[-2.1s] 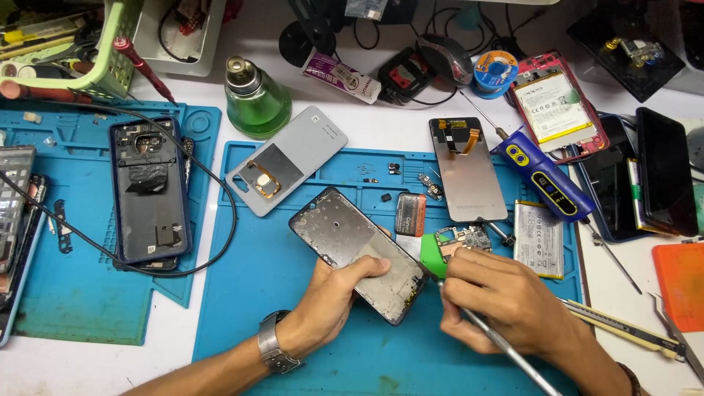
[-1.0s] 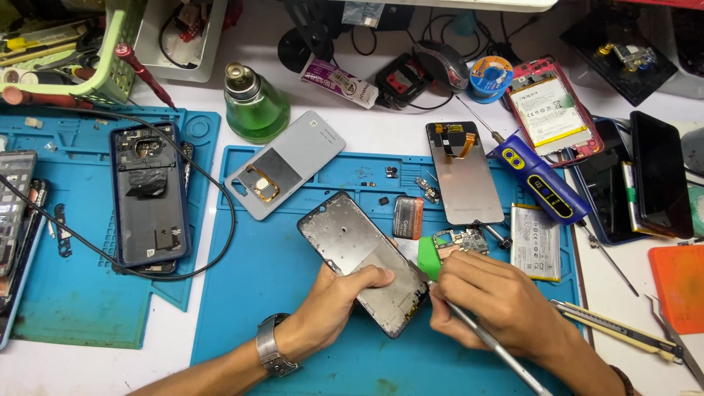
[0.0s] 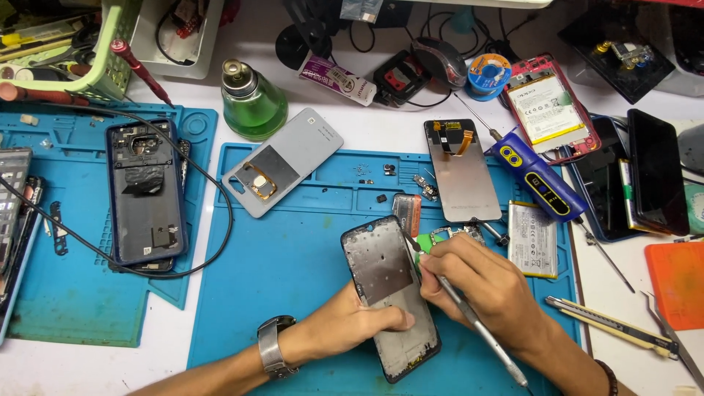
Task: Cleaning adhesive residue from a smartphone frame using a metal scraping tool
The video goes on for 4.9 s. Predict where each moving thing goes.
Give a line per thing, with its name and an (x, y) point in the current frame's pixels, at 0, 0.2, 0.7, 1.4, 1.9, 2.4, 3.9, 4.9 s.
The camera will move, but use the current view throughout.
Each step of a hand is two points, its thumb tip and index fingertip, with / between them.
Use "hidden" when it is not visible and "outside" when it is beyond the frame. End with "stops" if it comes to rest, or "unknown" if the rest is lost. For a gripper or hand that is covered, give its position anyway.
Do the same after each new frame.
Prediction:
metal smartphone frame: (391, 298) (392, 300) (393, 302) (389, 303) (369, 259) (351, 243) (364, 281) (360, 283)
silver metal scraping tool: (466, 310) (462, 311) (462, 313) (477, 302) (499, 277) (492, 282) (479, 302) (480, 299)
left hand: (413, 314)/(414, 297) (414, 320)/(415, 302) (413, 321)/(401, 311) (403, 325)/(421, 304) (402, 271)/(401, 226) (389, 258)/(374, 200) (348, 205)/(420, 242) (350, 206)/(413, 254)
right hand: (418, 273)/(428, 271) (418, 275)/(427, 271) (417, 273)/(430, 278) (431, 273)/(430, 260) (449, 248)/(439, 234) (432, 260)/(457, 259) (435, 267)/(448, 264) (434, 270)/(442, 265)

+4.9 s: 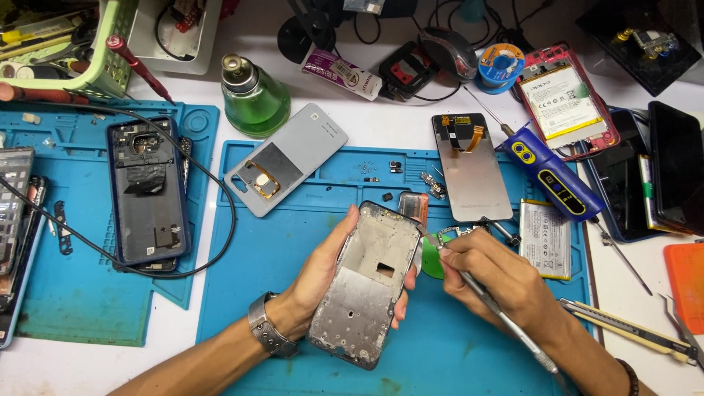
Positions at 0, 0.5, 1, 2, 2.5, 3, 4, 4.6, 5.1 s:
silver metal scraping tool: (489, 303) (492, 297) (483, 306) (502, 283) (490, 297) (493, 293) (488, 303) (483, 294) (491, 299)
left hand: (355, 205)/(420, 255) (355, 208)/(420, 256) (353, 211)/(420, 271) (353, 209)/(419, 252) (354, 213)/(420, 282) (355, 208)/(420, 256) (354, 209)/(420, 251) (360, 213)/(420, 271) (366, 217)/(421, 283)
right hand: (442, 271)/(450, 266) (444, 266)/(453, 265) (434, 266)/(446, 265) (449, 253)/(453, 243) (437, 259)/(443, 247) (441, 261)/(447, 256) (438, 269)/(446, 264) (433, 271)/(438, 264) (439, 269)/(446, 270)

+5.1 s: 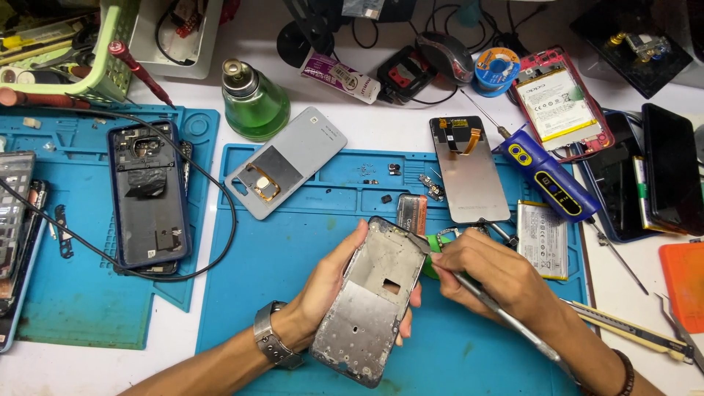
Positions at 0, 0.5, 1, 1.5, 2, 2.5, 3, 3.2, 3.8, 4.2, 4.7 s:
metal smartphone frame: (368, 300) (373, 306) (369, 302) (369, 305) (377, 316) stops
silver metal scraping tool: (488, 300) (487, 301) (497, 305) (497, 306) (480, 306) (473, 308) (490, 315) (470, 307) (477, 313) (476, 312) (493, 300)
left hand: (365, 219)/(420, 285) (372, 223)/(430, 280) (366, 219)/(425, 276) (366, 222)/(424, 277) (380, 232)/(434, 295) (386, 237)/(433, 310) (377, 230)/(433, 289) (379, 231)/(433, 296) (381, 233)/(432, 299) (381, 234)/(435, 295) (380, 240)/(409, 247)
right hand: (437, 271)/(444, 272) (431, 274)/(434, 267) (444, 273)/(449, 273) (443, 276)/(447, 273) (427, 276)/(435, 274) (423, 280)/(429, 274) (438, 280)/(450, 283) (423, 278)/(431, 273) (422, 280)/(433, 275) (423, 282)/(434, 276) (425, 276)/(431, 270)

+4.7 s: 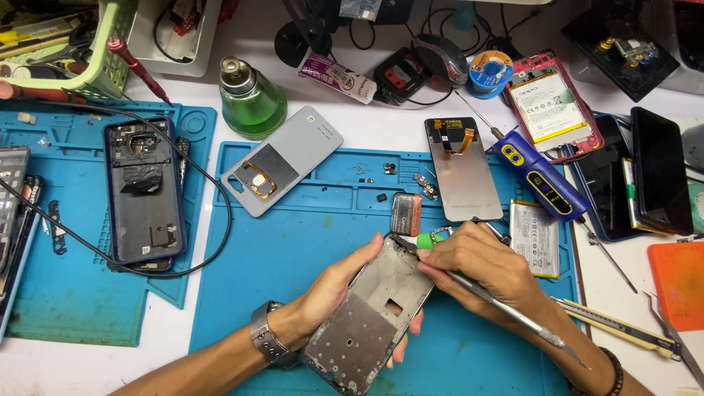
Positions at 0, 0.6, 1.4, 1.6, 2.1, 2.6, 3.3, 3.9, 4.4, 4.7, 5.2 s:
metal smartphone frame: (370, 315) (369, 320) (365, 300) (364, 298) (365, 298) (363, 296) (366, 304) (372, 313) (373, 315) stops
silver metal scraping tool: (486, 296) (497, 296) (506, 288) (511, 289) (512, 288) (508, 287) (492, 290) (495, 301) (489, 304) (486, 302) (503, 278)
left hand: (375, 237)/(404, 244) (386, 240)/(440, 295) (361, 217)/(421, 279) (361, 216)/(417, 284) (360, 217)/(417, 284) (361, 216)/(413, 301) (368, 222)/(427, 275) (382, 234)/(428, 303) (389, 236)/(424, 325) (387, 235)/(428, 310) (390, 242)/(430, 303)
right hand: (419, 272)/(426, 267) (429, 278)/(434, 270) (444, 266)/(448, 260) (447, 265)/(454, 257) (446, 264)/(455, 259) (443, 263)/(452, 260) (429, 265)/(440, 260) (429, 272)/(441, 266) (426, 275)/(433, 265) (423, 273)/(432, 266) (433, 267)/(440, 264)

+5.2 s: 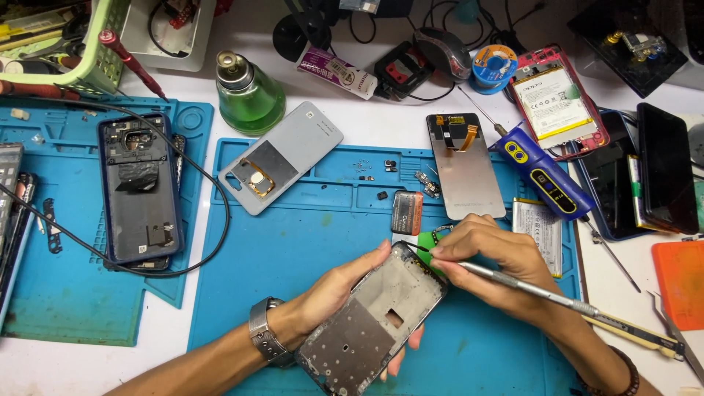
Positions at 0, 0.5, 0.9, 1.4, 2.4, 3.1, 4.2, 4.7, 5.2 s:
silver metal scraping tool: (506, 279) (506, 304) (502, 308) (492, 307) (476, 312) (475, 310) (474, 319) (470, 315) (469, 315)
left hand: (390, 241)/(430, 304) (388, 233)/(421, 324) (384, 232)/(427, 308) (386, 234)/(425, 324) (380, 229)/(423, 304) (378, 228)/(425, 301) (381, 234)/(430, 304) stops
right hand: (435, 267)/(442, 264) (434, 275)/(448, 272) (433, 274)/(446, 271) (428, 276)/(438, 271) (422, 280)/(431, 275) (422, 280)/(432, 274) (420, 276)/(435, 279) (418, 277)/(431, 276) (418, 279)/(429, 274)

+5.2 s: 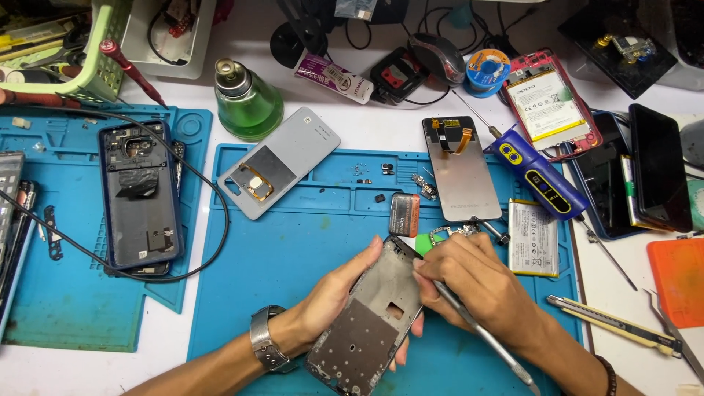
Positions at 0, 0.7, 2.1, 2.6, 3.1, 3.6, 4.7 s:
metal smartphone frame: (368, 317) (373, 319) (372, 320) (349, 279) (351, 279) (368, 315) (366, 319)
silver metal scraping tool: (466, 316) (476, 286) (524, 304) (474, 312) (485, 320) (496, 302) (493, 307)
left hand: (379, 237)/(427, 304) (385, 241)/(420, 329) (383, 239)/(428, 315) (324, 200)/(416, 238) (332, 204)/(405, 243) (378, 243)/(431, 298) (381, 249)/(428, 305)
right hand: (415, 280)/(426, 275) (432, 255)/(421, 239) (471, 247)/(436, 245) (422, 278)/(431, 275) (436, 277)/(411, 238) (442, 268)/(449, 250) (432, 278)/(439, 270)

